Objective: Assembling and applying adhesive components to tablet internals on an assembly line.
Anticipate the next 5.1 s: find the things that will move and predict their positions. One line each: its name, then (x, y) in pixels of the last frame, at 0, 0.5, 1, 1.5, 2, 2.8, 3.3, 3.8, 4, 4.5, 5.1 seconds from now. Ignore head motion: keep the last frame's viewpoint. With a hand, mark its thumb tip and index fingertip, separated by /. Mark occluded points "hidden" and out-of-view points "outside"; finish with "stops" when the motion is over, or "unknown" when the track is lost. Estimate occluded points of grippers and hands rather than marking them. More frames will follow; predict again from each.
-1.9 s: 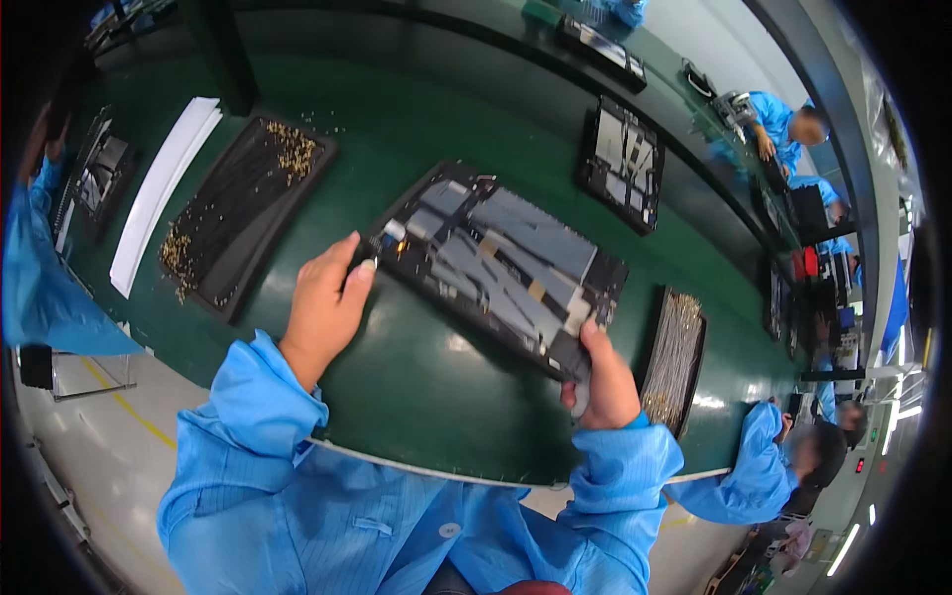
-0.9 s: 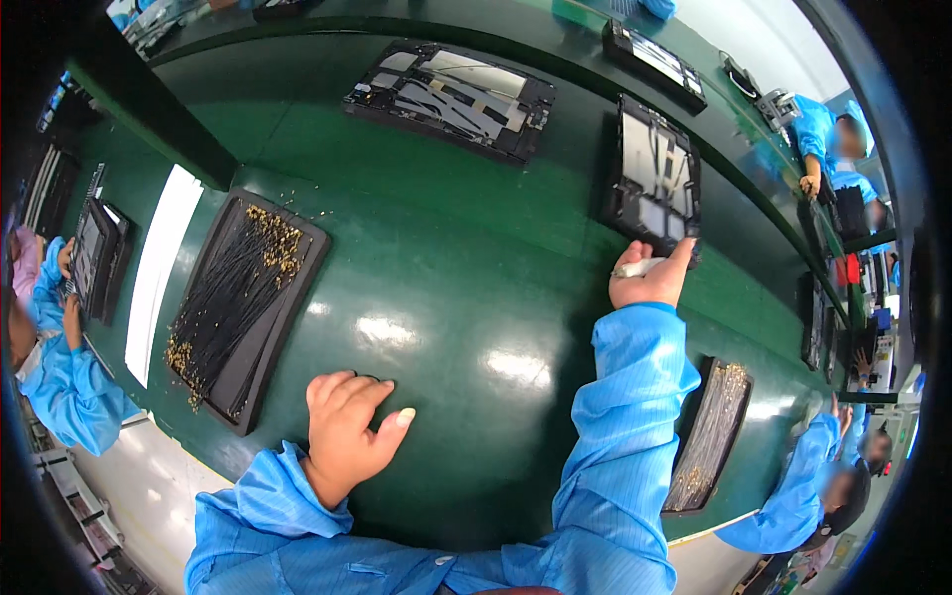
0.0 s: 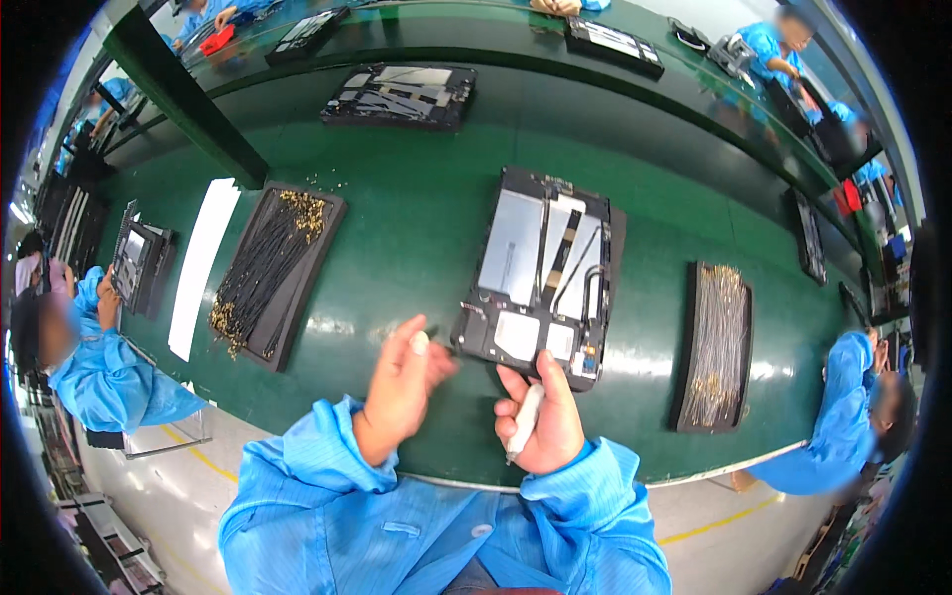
open tablet chassis on foam pad: (538, 275) (482, 308) (515, 351) stops
white pen-shaped pressing tool: (524, 421) (501, 448) (480, 471) (461, 492) hidden hidden (521, 475) (532, 417) (511, 406) (501, 407) (501, 404)
thin black antenna cable: hidden hidden hidden (287, 243) (430, 409) (471, 452) (480, 441) (392, 396) stops
left hand: (412, 340)/(428, 323) (405, 345)/(433, 330) (302, 249)/(291, 239) (273, 255)/(269, 256) (414, 412)/(413, 401) (458, 456)/(464, 437) (470, 446)/(476, 430) (460, 413)/(464, 400) stops
right hand: (552, 354)/(517, 361) (405, 476)/(399, 480) (406, 474)/(394, 474) (399, 452)/(394, 459) (476, 420)/(484, 375) (477, 461)/(476, 472) (494, 432)/(491, 448) (560, 370)/(548, 354) (543, 391)/(547, 363) (525, 402)/(530, 376) (523, 395)/(524, 378)

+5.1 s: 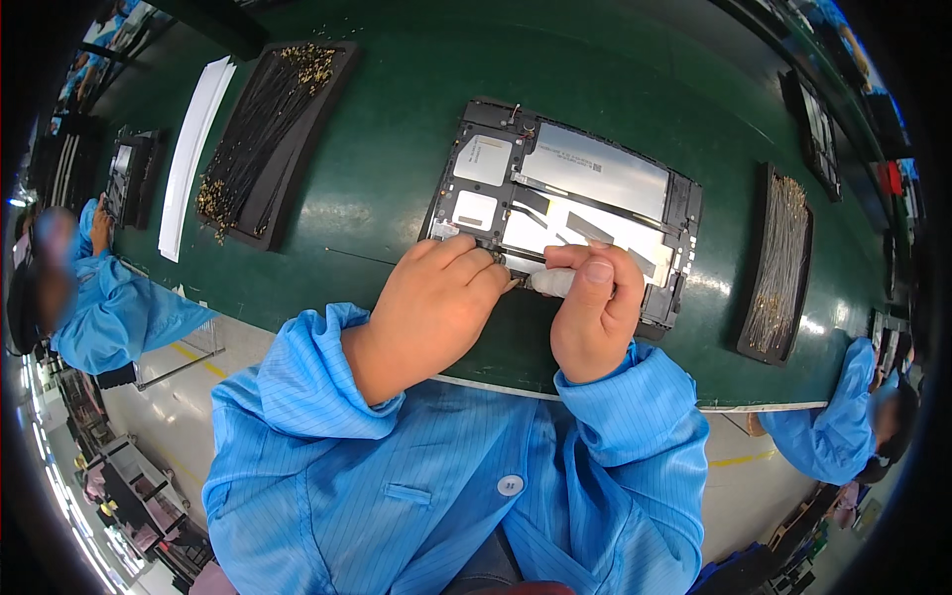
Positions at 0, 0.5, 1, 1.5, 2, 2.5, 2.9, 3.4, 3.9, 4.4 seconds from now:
white pen-shaped pressing tool: (550, 281) (559, 260) (560, 261) (552, 269) hidden hidden hidden hidden (641, 367) (661, 329)
thin black antenna cable: (409, 265) (418, 278) (464, 323) (463, 314) (458, 267) (516, 204) stops
thin grey antenna cable: hidden hidden hidden hidden hidden hidden (764, 324) (801, 357) (480, 284) (515, 283)
left hand: (494, 295)/(501, 277) (473, 310)/(475, 317) (463, 344)/(470, 324) (468, 341)/(474, 326) (446, 285)/(455, 278) (411, 253)/(446, 272) (416, 250)/(451, 271) (487, 323)/(503, 289) (562, 323)/(577, 311) (578, 314)/(593, 296)
right hand: (582, 270)/(581, 250) (604, 212)/(582, 202) (611, 219)/(590, 198) (589, 226)/(574, 203) (458, 225)/(464, 212) (732, 252)/(718, 242) (767, 322)/(770, 318) (803, 354)/(782, 346) (678, 311)/(658, 294) (712, 330)/(712, 297)

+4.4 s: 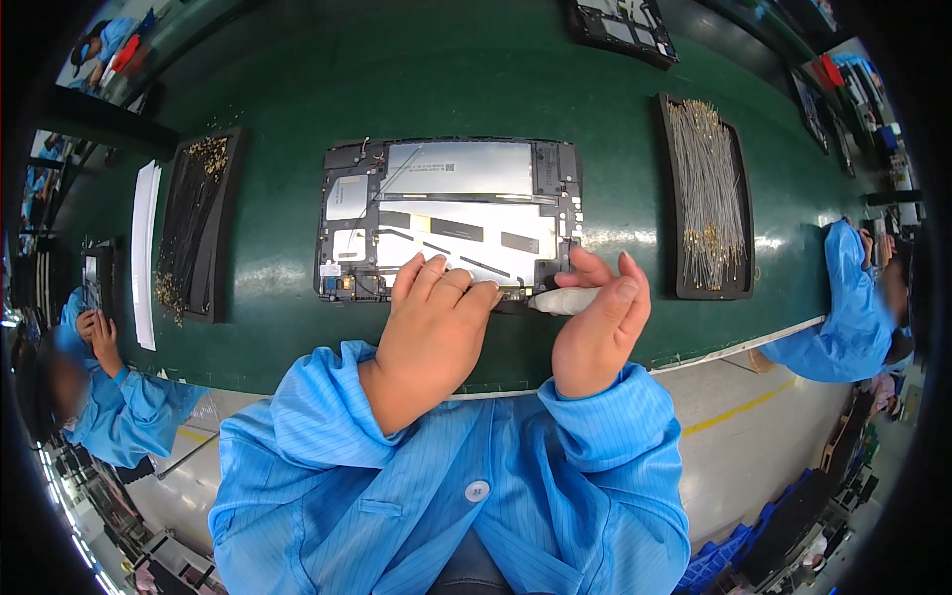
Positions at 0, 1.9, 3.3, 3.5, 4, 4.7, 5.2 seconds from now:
open tablet chassis on foam pad: (451, 219) (451, 219) (451, 219) (445, 234) (368, 136) (180, 102) (180, 102)
open tablet chassis on foam pad: (622, 25) (622, 25) (622, 25) (622, 25) (622, 25) (622, 25) (369, 1)
white pen-shaped pressing tool: (564, 300) (550, 292) (598, 295) (589, 345) (527, 272) (478, 88) (421, 94)
thin grey antenna cable: (409, 297) (408, 238) hidden hidden hidden hidden hidden
left hand: (480, 309)/(489, 289) (482, 307)/(489, 291) (365, 240)/(354, 224) (326, 242)/(339, 236) (261, 192)/(282, 186) (329, 202)/(322, 197) (300, 198)/(309, 193)
right hand: (619, 285)/(617, 250) (595, 288)/(593, 253) (610, 242)/(613, 229) (584, 270)/(570, 273) (530, 162)/(505, 163) (490, 21)/(479, 50) (431, 23)/(420, 52)

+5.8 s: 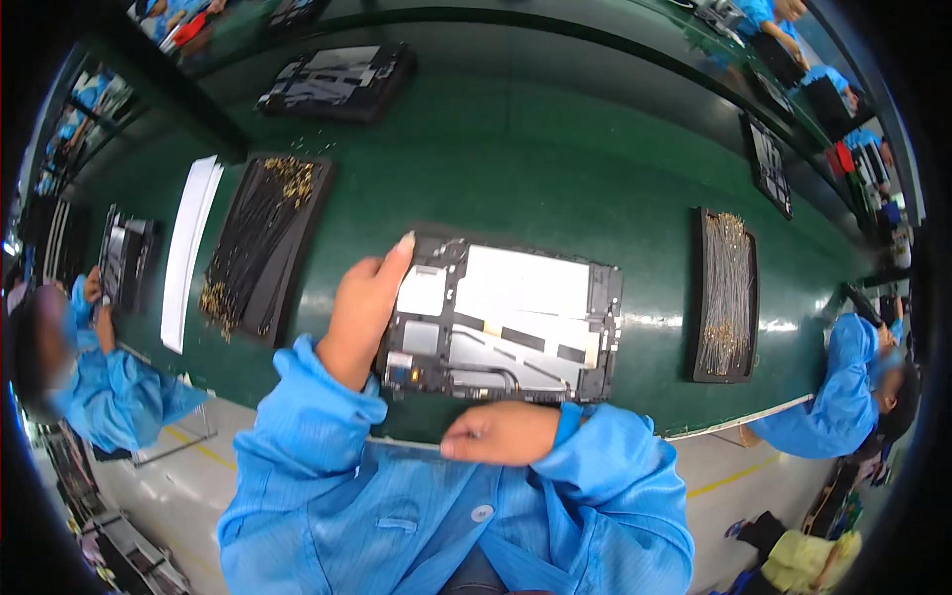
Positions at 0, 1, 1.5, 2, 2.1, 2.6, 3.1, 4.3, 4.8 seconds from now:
open tablet chassis on foam pad: (501, 320) (513, 270) stops
white pen-shaped pressing tool: hidden (509, 413) (526, 392) (529, 400) (532, 367) (511, 336) (524, 331) (528, 294) (507, 317)
thin black antenna cable: hidden (343, 279) (414, 338) (393, 355) (393, 348) (398, 347) (402, 346) (429, 312) (450, 362)
left hand: (409, 249)/(419, 273) (336, 281)/(336, 272) (404, 353)/(404, 339) (470, 363)/(472, 346) (467, 352)/(471, 337) unknown
right hand: (447, 453)/(454, 449) (459, 354)/(448, 363) (507, 328)/(490, 326) (516, 340)/(506, 329) (546, 305)/(535, 288) (539, 327)/(543, 297) (558, 313)/(548, 298) (542, 252)/(543, 238) (530, 282)/(526, 266)

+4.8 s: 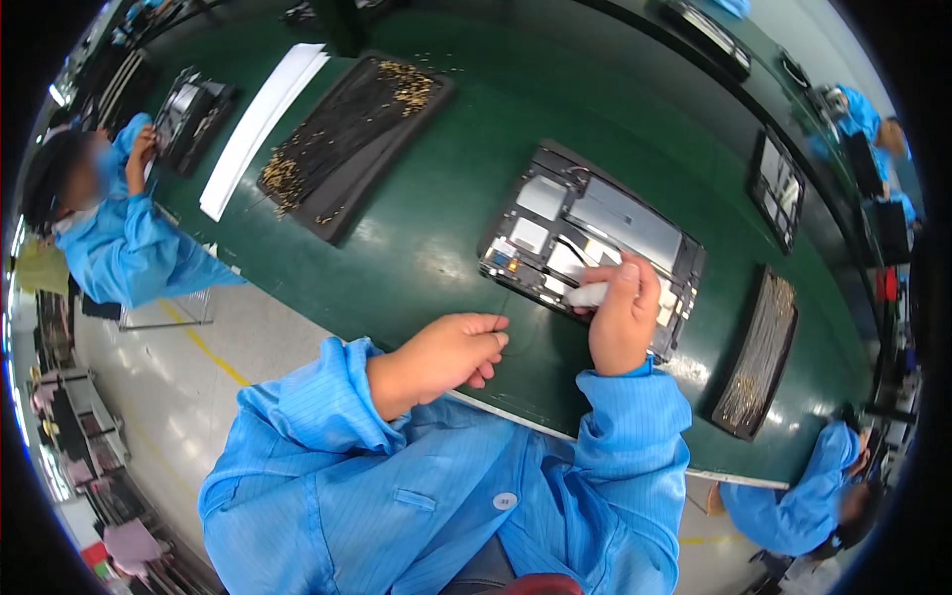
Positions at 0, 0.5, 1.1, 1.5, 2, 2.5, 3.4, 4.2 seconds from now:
white pen-shaped pressing tool: (586, 295) (583, 297) hidden hidden hidden (694, 456) (662, 360) (655, 355)
thin black antenna cable: (503, 320) (506, 321) (508, 231) (522, 209) stops
thin grey antenna cable: hidden hidden hidden (742, 402) (745, 409) (716, 412) (557, 306) (567, 307)
left hand: (508, 341)/(505, 328) (510, 347)/(509, 336) (497, 288)/(505, 292) (509, 308)/(515, 308) outside outside (596, 341)/(610, 329) (591, 344)/(608, 331)
right hand: (623, 270)/(618, 254) (615, 272)/(609, 257) (536, 232)/(528, 232) (744, 409)/(748, 412) (746, 411)/(744, 413) (718, 426)/(711, 418) (706, 348)/(700, 329) (638, 327)/(651, 325)

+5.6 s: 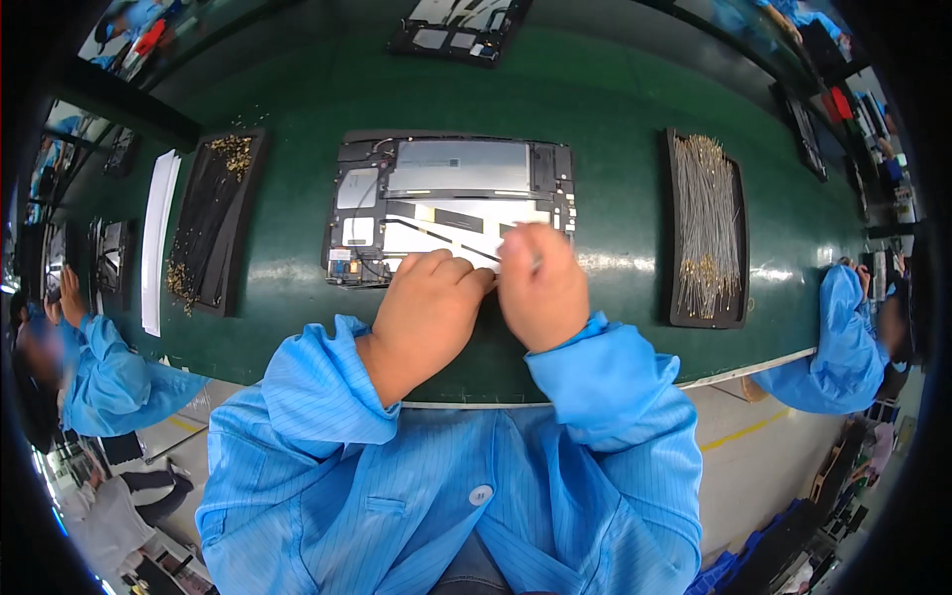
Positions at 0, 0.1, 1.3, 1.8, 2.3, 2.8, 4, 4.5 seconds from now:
open tablet chassis on foam pad: (451, 208) (451, 208) (451, 208) (451, 208) (531, 105) (505, 1) stops
open tablet chassis on foam pad: (458, 25) (458, 25) (458, 25) (458, 25) (458, 25) (347, 12) (459, 263) (459, 263)
white pen-shaped pressing tool: (535, 265) (530, 261) (536, 274) (598, 326) (653, 220) hidden hidden hidden
left hand: (475, 292)/(482, 282) (481, 291)/(486, 280) (473, 295)/(484, 284) (324, 217)/(315, 207) (349, 127)/(362, 139) (286, 51)/(312, 48) (212, 205)/(200, 201) (217, 212)/(214, 215)
right hand: (503, 239)/(513, 231) (555, 219)/(550, 216) (504, 249)/(516, 244) (612, 253)/(602, 250) (656, 130)/(633, 147) (509, 245)/(518, 231) (385, 389)/(376, 364) (383, 364)/(378, 340)

